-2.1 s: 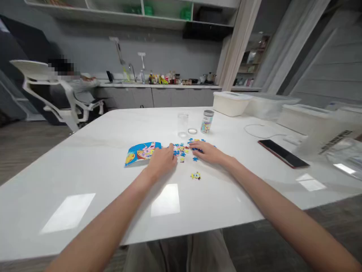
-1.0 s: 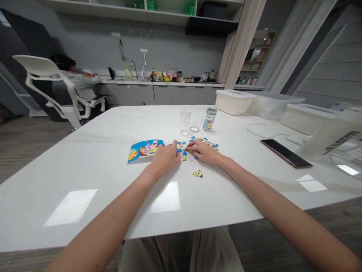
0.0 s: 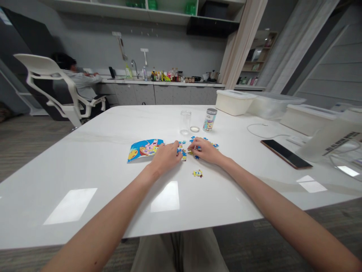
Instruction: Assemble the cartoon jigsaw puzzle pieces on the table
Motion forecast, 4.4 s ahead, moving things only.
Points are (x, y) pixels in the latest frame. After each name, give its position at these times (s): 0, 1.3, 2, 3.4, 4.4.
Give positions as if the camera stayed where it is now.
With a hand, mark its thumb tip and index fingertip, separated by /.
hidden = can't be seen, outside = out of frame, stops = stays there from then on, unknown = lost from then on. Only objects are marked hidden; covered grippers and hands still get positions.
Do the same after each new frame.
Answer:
left hand: (179, 151)/(179, 149) (193, 155)/(192, 151) (202, 184)/(200, 181) (199, 179)/(199, 178) (199, 182)/(200, 180)
right hand: (193, 149)/(189, 151) (195, 148)/(197, 149) (205, 158)/(204, 161) (202, 175)/(203, 169) (203, 176)/(205, 169)

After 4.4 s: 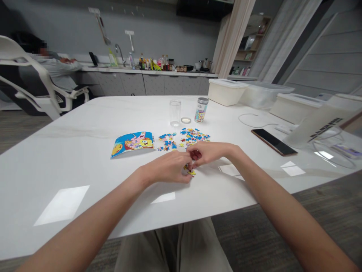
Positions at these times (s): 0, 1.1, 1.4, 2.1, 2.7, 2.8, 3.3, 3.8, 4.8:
left hand: (189, 176)/(190, 174) (188, 176)/(190, 174) (191, 175)/(191, 172) (191, 175)/(191, 180) (183, 172)/(182, 168) (184, 173)/(183, 170) (183, 171)/(183, 169) (170, 145)/(174, 143) (167, 145)/(172, 147)
right hand: (194, 170)/(195, 162) (193, 170)/(195, 164) (193, 169)/(194, 165) (194, 169)/(196, 163) (193, 166)/(194, 165) (192, 164)/(194, 164) (188, 156)/(196, 158) (185, 144)/(194, 155) (185, 145)/(191, 156)

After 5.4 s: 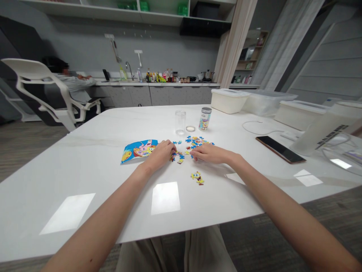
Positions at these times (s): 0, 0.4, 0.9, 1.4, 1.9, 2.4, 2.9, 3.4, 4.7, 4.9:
cartoon reference picture sheet: (139, 150) (139, 150) (139, 150) (139, 150) (139, 150) (132, 148) (124, 155) (132, 155) stops
pink and yellow puzzle piece: hidden hidden hidden hidden hidden hidden hidden (187, 147) (196, 159) (195, 159)
left hand: (173, 150)/(176, 152) (173, 151)/(175, 154) (173, 153)/(172, 155) (172, 157)/(175, 158) (176, 155)/(176, 156) (155, 147)/(158, 149) (149, 155)/(150, 158) (170, 145)/(166, 155) (196, 163)/(190, 167) (196, 165)/(190, 166)
right hand: (190, 153)/(196, 163) (190, 154)/(196, 164) (190, 154)/(196, 164) (190, 154)/(196, 164) (190, 155)/(196, 164) (183, 160)/(176, 161) (184, 160)/(177, 160) (188, 151)/(187, 145) (194, 166)/(195, 163) (194, 166)/(193, 161)

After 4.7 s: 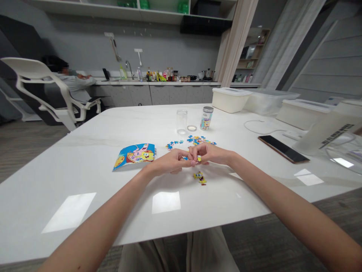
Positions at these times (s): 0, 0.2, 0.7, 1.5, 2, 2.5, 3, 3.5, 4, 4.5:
pink and yellow puzzle piece: (199, 159) (198, 159) (194, 154) (192, 154) (192, 153) (191, 157) (192, 159) (192, 159) (193, 163) (193, 163)
left hand: (199, 163)/(193, 167) (200, 165)/(192, 166) (198, 160)/(196, 164) (196, 156)/(189, 160) (194, 155)/(189, 158) (196, 164)/(191, 167) (193, 164)/(191, 170) (191, 164)/(190, 169) (196, 165)/(191, 169) (191, 160)/(189, 165)
right hand: (196, 166)/(198, 163) (197, 166)/(195, 161) (195, 158)/(191, 155) (194, 160)/(192, 153) (196, 162)/(194, 153) (193, 160)/(192, 160) stops

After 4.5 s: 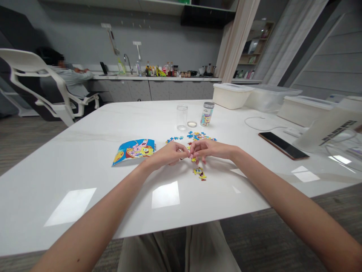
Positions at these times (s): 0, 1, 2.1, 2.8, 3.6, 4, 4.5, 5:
pink and yellow puzzle piece: (193, 159) (194, 164) (195, 168) hidden hidden hidden (192, 166) (192, 166)
left hand: (191, 156)/(189, 160) (192, 176)/(196, 176) (190, 177)/(195, 177) (195, 177)/(202, 176) (195, 176)/(199, 171) (195, 177)/(198, 172) (163, 144)/(161, 147) (172, 153)/(170, 154)
right hand: (193, 157)/(192, 156) (196, 162)/(193, 163) (195, 165)/(194, 164) (193, 159)/(193, 161) (195, 146)/(194, 149) (207, 137)/(204, 139) (214, 141)/(212, 139) (214, 144)/(214, 141)

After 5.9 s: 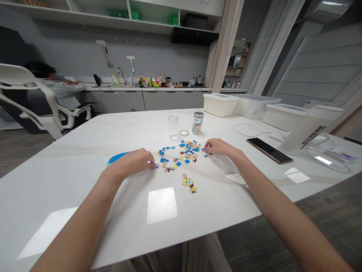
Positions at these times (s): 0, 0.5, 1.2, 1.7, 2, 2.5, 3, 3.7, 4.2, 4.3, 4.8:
pink and blue puzzle piece: hidden (202, 148) (200, 147) (182, 157) (184, 161) (191, 173) (196, 175) (193, 172) (189, 172) stops
left hand: (152, 166)/(152, 170) (156, 154)/(164, 151) (164, 154)/(163, 149) (179, 159)/(177, 152) (183, 161)/(181, 156) (181, 180)/(178, 178) (182, 185)/(182, 179) stops
right hand: (207, 150)/(205, 150) (202, 149)/(201, 150) (201, 148)/(200, 149) (184, 158)/(182, 161) (183, 162)/(183, 161) (192, 171)/(190, 173) (195, 173)/(193, 173) (194, 174)/(191, 172) stops

